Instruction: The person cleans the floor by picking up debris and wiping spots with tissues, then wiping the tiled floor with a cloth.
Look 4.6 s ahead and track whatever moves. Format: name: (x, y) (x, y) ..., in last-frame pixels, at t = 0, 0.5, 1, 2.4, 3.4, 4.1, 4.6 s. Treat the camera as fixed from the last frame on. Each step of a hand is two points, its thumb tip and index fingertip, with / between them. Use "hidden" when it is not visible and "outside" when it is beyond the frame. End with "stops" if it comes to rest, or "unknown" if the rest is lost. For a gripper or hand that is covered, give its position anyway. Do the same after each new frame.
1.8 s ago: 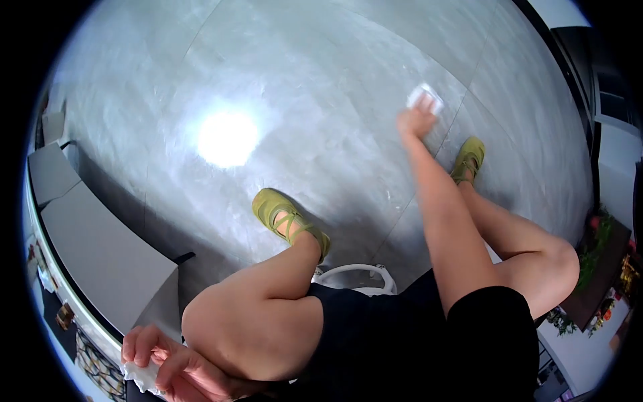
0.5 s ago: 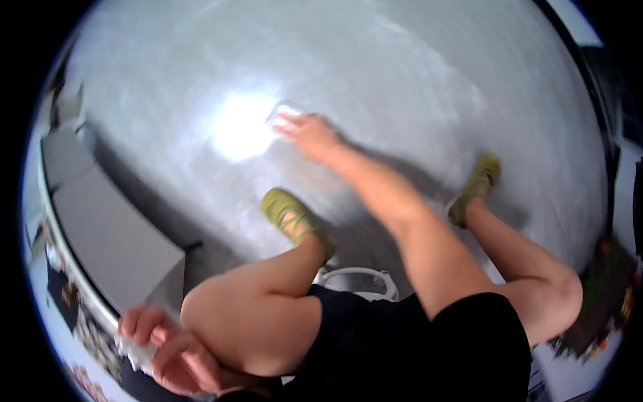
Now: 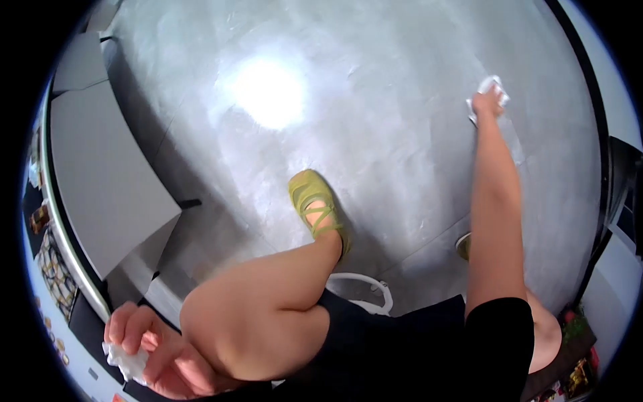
white cleaning cloth: (488, 97) (335, 95) (411, 138) (240, 79) (287, 131) (233, 140) (209, 112)
crumpled white tissue: (128, 363) (120, 351) (121, 345) (110, 318) outside hidden hidden
left hand: (125, 358)/(113, 338) (113, 343)/(107, 324) (130, 339)/(125, 320) (112, 316)/(101, 283) outside/(118, 396) (86, 349)/(88, 350) (89, 345)/(91, 347)
right hand: (476, 93)/(491, 81) (359, 104)/(327, 90) (400, 151)/(412, 122) (270, 79)/(246, 80) (316, 127)/(284, 132) (254, 134)/(236, 140) (229, 115)/(217, 110)

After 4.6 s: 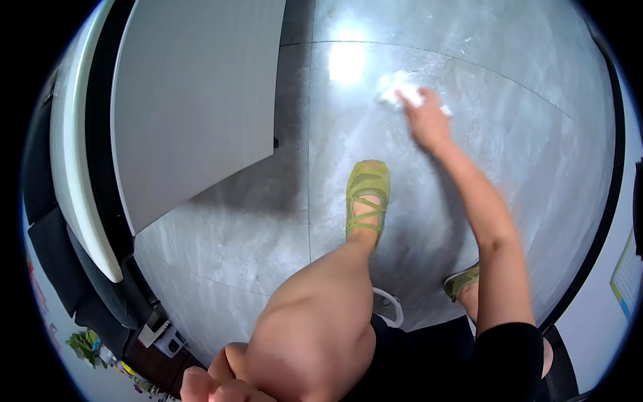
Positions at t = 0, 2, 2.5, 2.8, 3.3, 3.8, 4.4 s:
white cleaning cloth: (408, 95) (412, 116) (464, 133) (494, 146) (536, 168) (528, 151) (516, 253)
right hand: (407, 109)/(401, 92) (400, 143)/(387, 122) unknown

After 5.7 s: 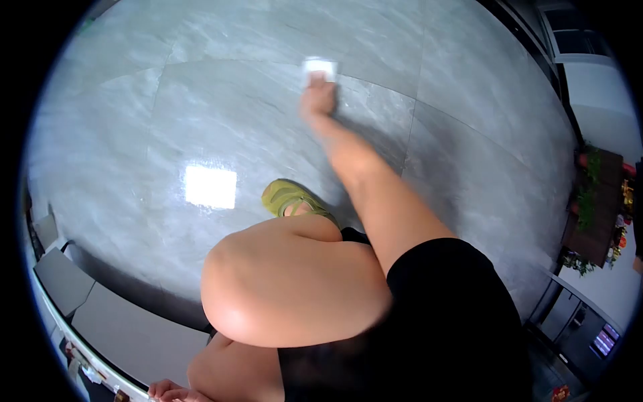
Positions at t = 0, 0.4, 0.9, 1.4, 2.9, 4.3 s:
white cleaning cloth: (320, 73) (285, 94) (362, 86) (213, 78) (142, 145) (261, 80)
crumpled white tissue: hidden outside (114, 387) hidden hidden (121, 394)
left hand: outside outside/(143, 398) (110, 374)/(101, 355) (114, 364)/(89, 357) (107, 384)/(103, 369) outside/(117, 390)
right hand: (315, 88)/(315, 80) (297, 105)/(288, 91) (355, 97)/(365, 79) (211, 99)/(216, 85) (151, 152)/(142, 142) (291, 87)/(264, 83)

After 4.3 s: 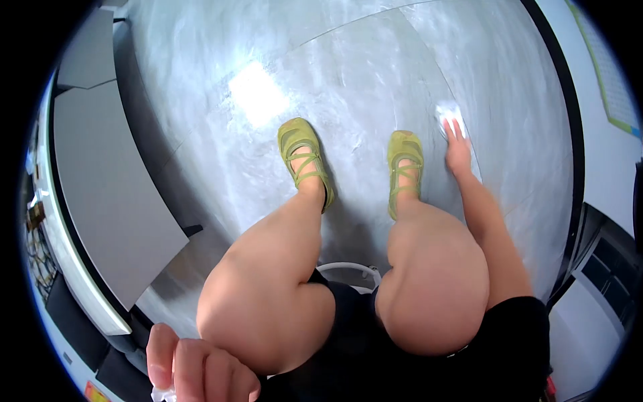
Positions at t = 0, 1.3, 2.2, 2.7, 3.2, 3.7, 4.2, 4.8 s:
white cleaning cloth: (452, 123) (496, 223) (506, 206) (518, 185) (528, 166) (489, 88) (460, 66) (515, 147)
crumpled white tissue: (163, 395) (613, 323) hidden hidden hidden hidden hidden hidden
right hand: (456, 146)/(447, 122) (489, 214)/(499, 216) (499, 201)/(510, 197) unknown

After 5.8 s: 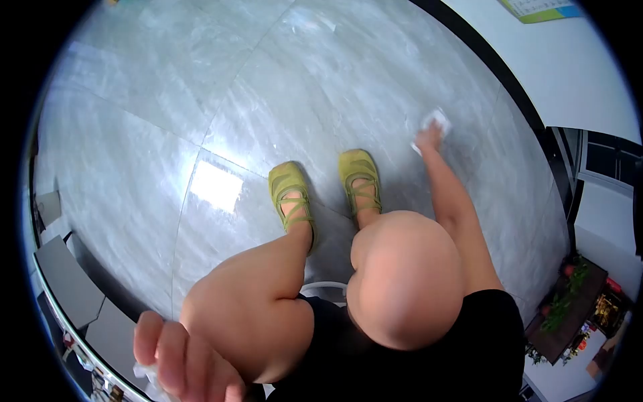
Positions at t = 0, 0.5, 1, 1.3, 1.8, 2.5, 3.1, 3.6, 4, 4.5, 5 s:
white cleaning cloth: (434, 128) (352, 90) (375, 105) (421, 118) (310, 100) (466, 146) (355, 71) (475, 158) (374, 51) (362, 59) (299, 107)
crumpled white tissue: (153, 382) (160, 218) (230, 400) outside hidden hidden hidden hidden hidden hidden hidden
left hand: (139, 351)/(144, 351) (151, 197)/(166, 190) (189, 371)/(208, 363) (187, 390)/(199, 384) (166, 315)/(178, 303) (130, 286)/(137, 270) (153, 219)/(168, 202) (159, 259)/(167, 193) (146, 260)/(155, 223) (125, 287)/(127, 261) (102, 321)/(108, 295)
right hand: (418, 136)/(428, 121) (366, 112)/(348, 92) (385, 125)/(372, 103) (419, 137)/(419, 112) (321, 126)/(302, 105) (454, 153)/(464, 139) (368, 94)/(355, 72) (467, 150)/(474, 150) (377, 71)/(368, 50) (373, 79)/(356, 58) (297, 123)/(288, 104)

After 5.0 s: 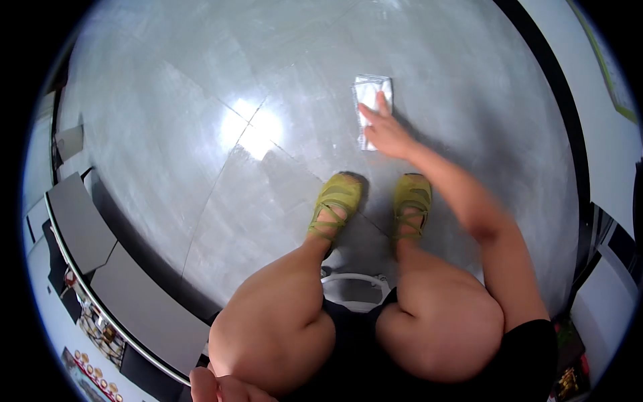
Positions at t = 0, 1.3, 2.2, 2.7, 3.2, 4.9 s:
white cleaning cloth: (374, 111) (314, 81) (296, 109) (351, 37) (353, 114) hidden
left hand: outside outside/(157, 392) outside/(160, 399) outside outside unknown
right hand: (368, 129)/(362, 103) (313, 94)/(312, 72) (309, 118)/(280, 119) (358, 53)/(344, 36) (337, 142)/(335, 125) unknown

